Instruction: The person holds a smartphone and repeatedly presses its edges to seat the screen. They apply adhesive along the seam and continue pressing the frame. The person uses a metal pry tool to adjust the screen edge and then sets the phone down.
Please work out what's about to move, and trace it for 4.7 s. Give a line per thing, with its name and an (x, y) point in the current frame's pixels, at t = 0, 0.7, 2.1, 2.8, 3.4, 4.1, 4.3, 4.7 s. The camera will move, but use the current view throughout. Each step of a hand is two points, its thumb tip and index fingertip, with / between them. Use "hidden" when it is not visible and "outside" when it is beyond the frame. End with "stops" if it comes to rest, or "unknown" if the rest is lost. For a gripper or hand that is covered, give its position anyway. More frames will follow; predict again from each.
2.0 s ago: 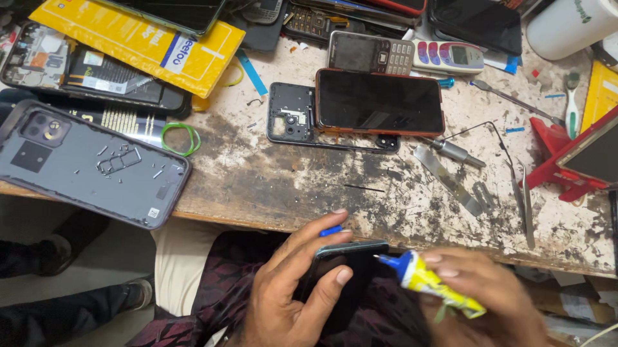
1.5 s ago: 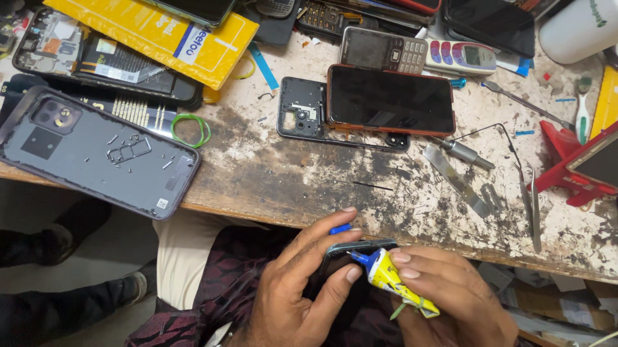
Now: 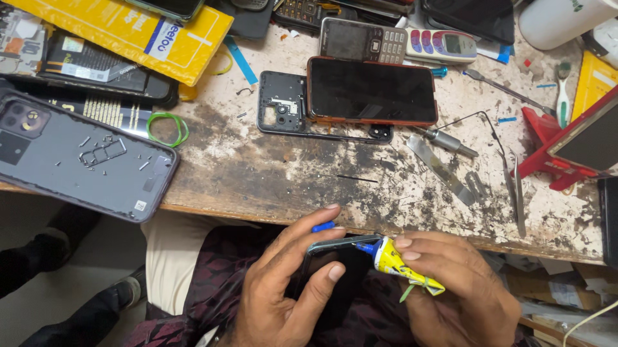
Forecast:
dark smartphone with teal frame: (340, 292) (340, 293) (338, 300) (351, 311) (351, 312) stops
yellow glue tube with blue nozzle: (400, 265) (420, 256) (446, 231) (406, 248) (402, 250) stops
small blue glue cap: (323, 227) (322, 227) (324, 230) (341, 247) (339, 249) (338, 251) stops
left hand: (337, 267)/(337, 233) (336, 268)/(335, 232) (332, 282)/(338, 239) (338, 306)/(348, 259) (338, 308)/(348, 260) (339, 308)/(347, 262) stops
right hand: (407, 270)/(417, 253) (432, 264)/(441, 246) (444, 242)/(470, 226) (407, 258)/(427, 239) (404, 258)/(424, 241) stops

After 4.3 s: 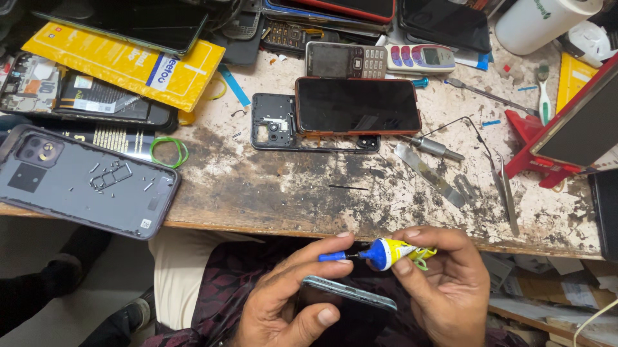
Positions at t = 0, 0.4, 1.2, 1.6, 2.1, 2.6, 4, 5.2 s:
dark smartphone with teal frame: (348, 318) (347, 320) (342, 300) (333, 291) (334, 299) (344, 299) (343, 304) (345, 308)
yellow glue tube with blue nozzle: (395, 254) (394, 255) (480, 175) (473, 170) stops
small blue glue cap: (332, 256) (331, 259) (435, 157) (449, 141) stops
left hand: (335, 313)/(342, 267) (335, 315)/(341, 271) (331, 287)/(335, 248) (322, 272)/(324, 241) (332, 274)/(335, 243) (341, 275)/(342, 246) (326, 259)/(335, 262) (334, 269)/(333, 268)
right hand: (400, 263)/(416, 240) (399, 265)/(415, 242) (477, 179)/(495, 165) (384, 197)/(389, 184) (363, 192)/(368, 185) (372, 258)/(381, 247) (376, 273)/(389, 253) (378, 278)/(381, 267)

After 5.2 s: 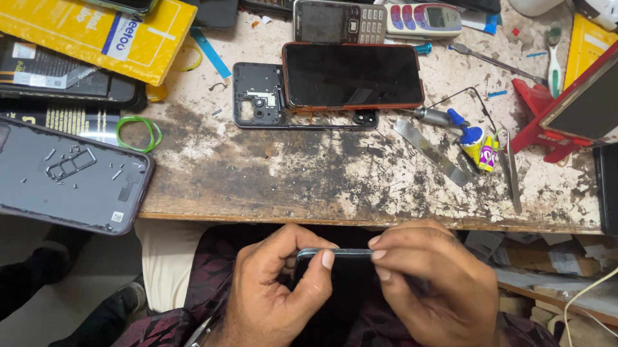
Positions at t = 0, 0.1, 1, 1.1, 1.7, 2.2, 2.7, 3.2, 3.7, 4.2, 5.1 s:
left hand: (329, 257)/(329, 256) (328, 257)/(327, 256) (331, 274)/(337, 259) (331, 273)/(337, 259) (323, 262)/(334, 256) (323, 257)/(335, 251) (320, 256)/(322, 235) (319, 254)/(321, 246) (321, 257)/(320, 247) (321, 251)/(319, 235) (323, 248)/(316, 234)
right hand: (377, 266)/(380, 255) (378, 265)/(389, 254) (375, 275)/(383, 272) (375, 275)/(382, 272) (376, 269)/(381, 264) (378, 262)/(381, 254) (376, 253)/(378, 245) (376, 252)/(381, 247) (376, 255)/(381, 252) (368, 263)/(373, 252) (369, 263)/(400, 262)

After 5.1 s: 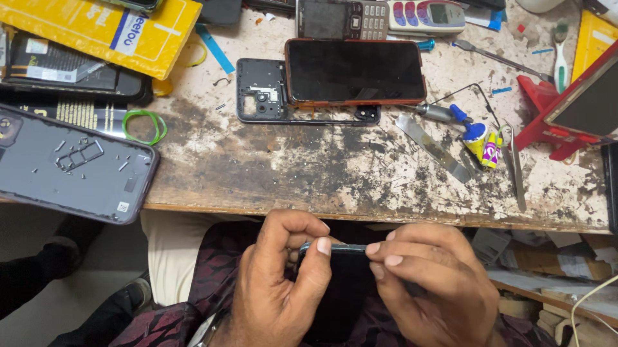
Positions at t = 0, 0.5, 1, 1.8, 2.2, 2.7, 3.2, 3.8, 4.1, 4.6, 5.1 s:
dark smartphone with teal frame: (342, 294) (336, 295) (335, 296) (331, 297) (338, 298) (342, 295) (342, 295) (348, 298) (345, 298) (355, 306) (344, 307)
left hand: (323, 243)/(317, 229) (314, 241)/(319, 229) (321, 244)/(317, 228) (300, 244)/(320, 231) (327, 247)/(323, 234) (322, 246)/(321, 235) (331, 248)/(325, 238) (339, 254)/(326, 245) (335, 252)/(325, 245) (344, 264)/(334, 253) (334, 260)/(329, 251)
right hand: (369, 257)/(398, 255) (368, 259)/(381, 260) (367, 263)/(380, 266) (368, 264)/(390, 260) (368, 262)/(389, 263) (378, 265)/(427, 251) (374, 263)/(406, 257) (379, 268)/(435, 255) (379, 268)/(438, 252) (390, 270)/(390, 239) (375, 271)/(376, 245)

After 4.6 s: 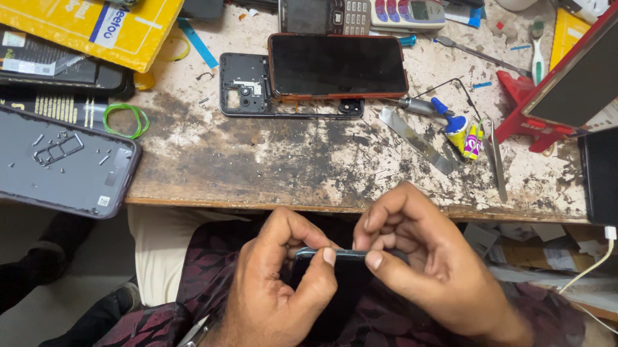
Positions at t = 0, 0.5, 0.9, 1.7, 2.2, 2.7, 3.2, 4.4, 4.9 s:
dark smartphone with teal frame: (338, 297) (328, 298) (326, 295) (328, 289) (330, 286) (327, 288) (327, 285) (331, 283) (331, 281)
left hand: (327, 255)/(318, 246) (318, 252)/(313, 244) (315, 247)/(311, 232) (315, 242)/(312, 227) (316, 239)/(310, 225) (313, 238)/(312, 225) (300, 234)/(313, 225) (319, 233)/(308, 225) (316, 233)/(308, 224)
right hand: (372, 261)/(373, 230) (358, 261)/(358, 236) (357, 254)/(357, 230) (374, 241)/(361, 225) (362, 254)/(361, 244) (364, 246)/(364, 239) (368, 239)/(366, 235) (368, 242)/(371, 237) (368, 243)/(376, 227)

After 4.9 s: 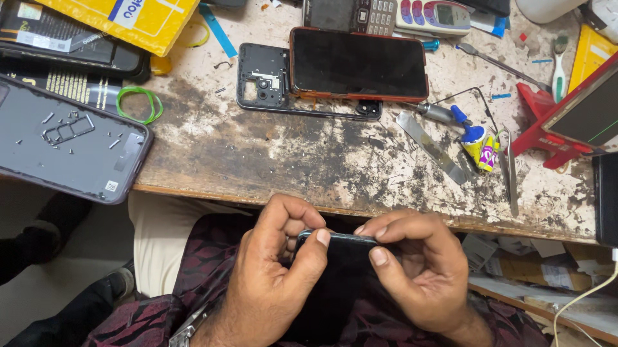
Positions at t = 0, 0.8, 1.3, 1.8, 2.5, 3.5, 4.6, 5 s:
dark smartphone with teal frame: (336, 287) (334, 285) (334, 289) (334, 290) (336, 294) (325, 281) (322, 282) (315, 285)
left hand: (323, 237)/(316, 227) (321, 236)/(319, 228) (323, 242)/(314, 238) (323, 242)/(312, 236) (328, 247)/(315, 242) (313, 250)/(319, 215) (305, 250)/(306, 223) (296, 253)/(297, 225)
right hand: (375, 251)/(385, 235) (377, 247)/(374, 238) (377, 251)/(374, 245) (377, 253)/(389, 241) (374, 255)/(371, 251) (376, 241)/(386, 221) (370, 244)/(378, 220) (363, 256)/(378, 225)

